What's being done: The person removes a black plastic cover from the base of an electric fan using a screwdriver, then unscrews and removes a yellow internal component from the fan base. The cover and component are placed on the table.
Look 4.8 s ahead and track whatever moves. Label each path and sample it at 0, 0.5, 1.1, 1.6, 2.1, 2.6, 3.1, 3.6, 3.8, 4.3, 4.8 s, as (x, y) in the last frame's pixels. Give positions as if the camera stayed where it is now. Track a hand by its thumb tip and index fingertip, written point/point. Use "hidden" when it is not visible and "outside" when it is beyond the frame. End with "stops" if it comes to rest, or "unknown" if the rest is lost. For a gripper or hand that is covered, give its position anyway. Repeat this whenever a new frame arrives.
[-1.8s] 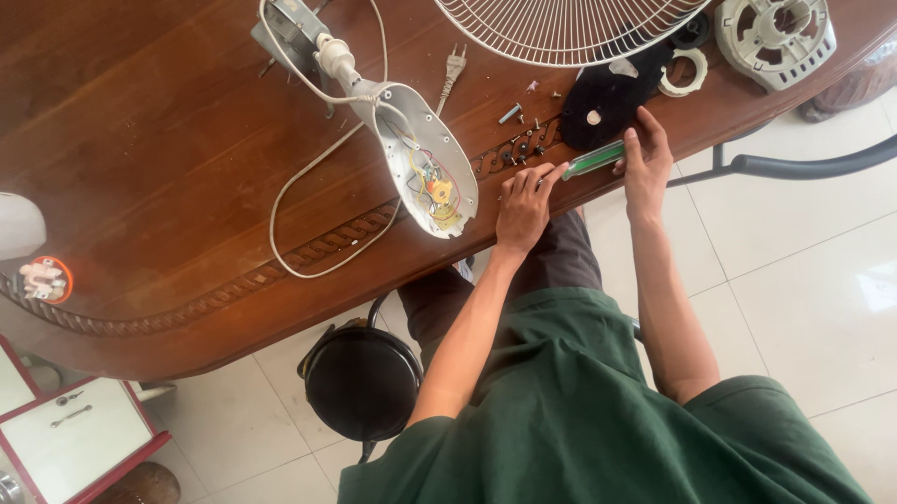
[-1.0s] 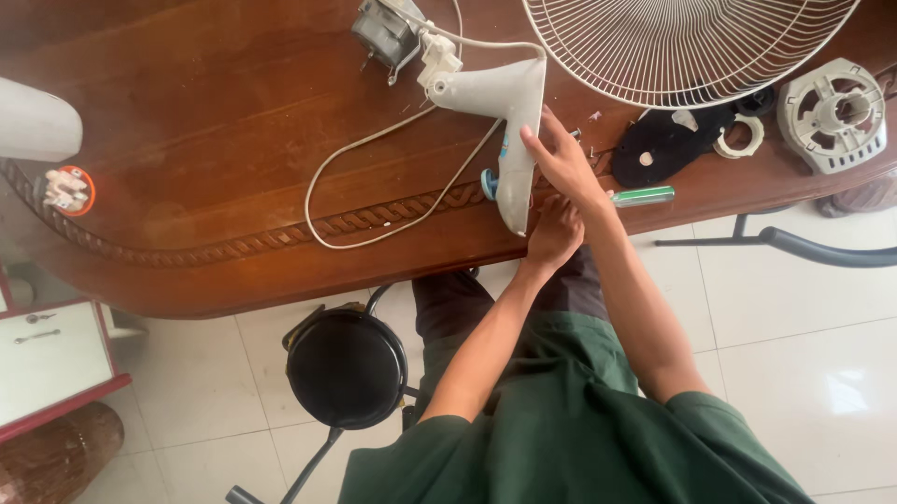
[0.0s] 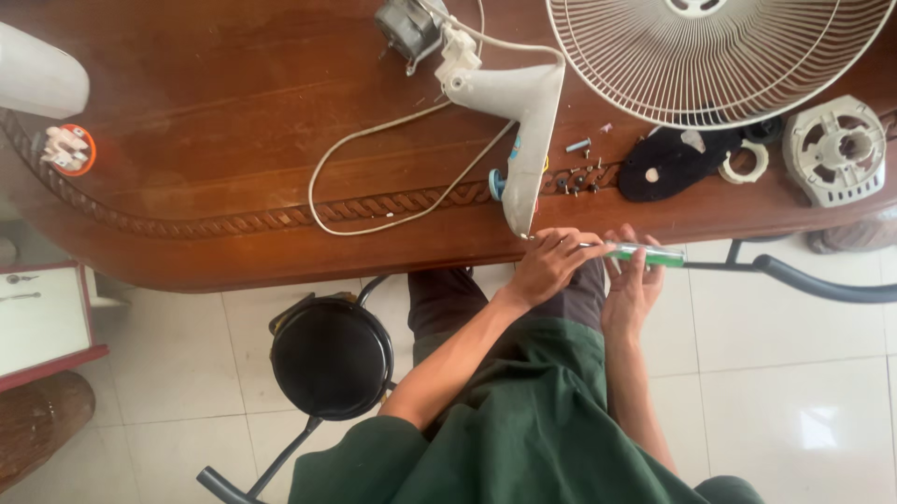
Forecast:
green-handled screwdriver: (619, 251) (639, 241) (596, 237) (546, 247) (522, 246) (514, 257) (514, 259) (498, 267) stops
white fan base with motor and cord: (527, 119) (530, 118) (507, 130) (472, 153) stops
left hand: (588, 255)/(610, 243) (567, 184)/(540, 137) (497, 199)/(484, 169) (458, 219)/(441, 197) (449, 210)/(430, 193) (453, 212)/(433, 197) (460, 215)/(431, 200) (469, 214)/(437, 198) stops
right hand: (642, 253)/(647, 238) (668, 245)/(677, 234) (625, 240)/(630, 224) (561, 252)/(572, 238) (531, 256)/(543, 245) (515, 267)/(526, 258) (513, 271)/(524, 263) (484, 288)/(494, 282) (479, 297)/(490, 289) (485, 290)/(502, 282) (482, 290)/(494, 275)

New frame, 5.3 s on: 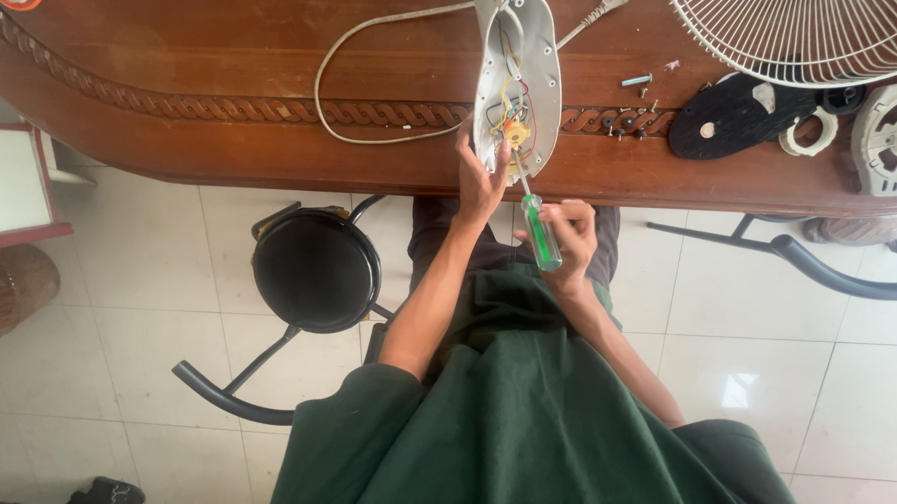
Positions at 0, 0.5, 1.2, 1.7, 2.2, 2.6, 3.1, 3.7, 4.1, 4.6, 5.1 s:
green-handled screwdriver: (531, 207) (536, 205) (547, 198) (526, 206) stops
right hand: (514, 228)/(544, 210) (520, 227)/(547, 222) (555, 245)/(571, 231) (532, 253)/(520, 249) (524, 258)/(520, 265) (511, 259)/(516, 270) (527, 249)/(525, 268) (534, 249)/(527, 268) (527, 279)/(526, 269) (509, 260)/(516, 267) (520, 259)/(524, 269)

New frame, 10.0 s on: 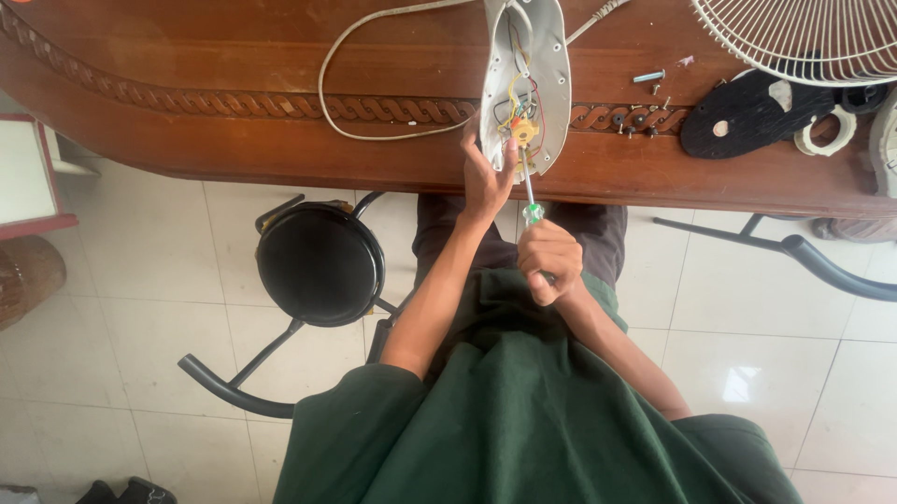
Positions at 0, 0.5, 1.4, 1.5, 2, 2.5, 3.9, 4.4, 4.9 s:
right hand: (524, 269)/(529, 271) (517, 266)/(525, 272) (550, 257)/(538, 258) (551, 254)/(541, 265) (551, 256)/(538, 262) (547, 252)/(534, 260) (522, 264)/(530, 264) (536, 263)/(541, 259) (533, 266)/(538, 260)

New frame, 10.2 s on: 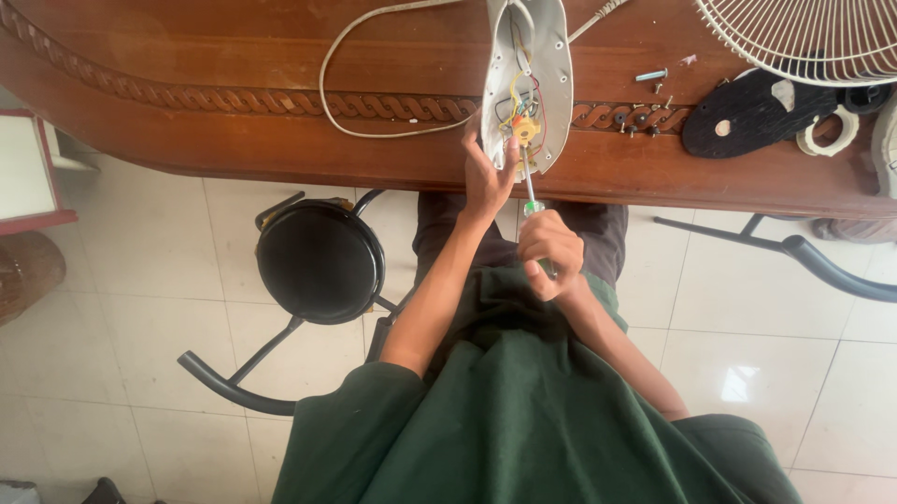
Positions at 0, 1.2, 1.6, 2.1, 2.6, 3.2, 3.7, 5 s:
left hand: (515, 141)/(481, 113) (514, 141)/(481, 114) (517, 142)/(483, 115) (516, 141)/(481, 113) (515, 141)/(482, 115) (516, 141)/(482, 114) (517, 141)/(483, 114) (509, 169)/(504, 143)
right hand: (525, 259)/(528, 258) (517, 279)/(534, 266) (511, 304)/(532, 261) (510, 265)/(522, 254) (525, 265)/(527, 263) (526, 273)/(540, 255) (512, 267)/(520, 269) (572, 242)/(545, 203)

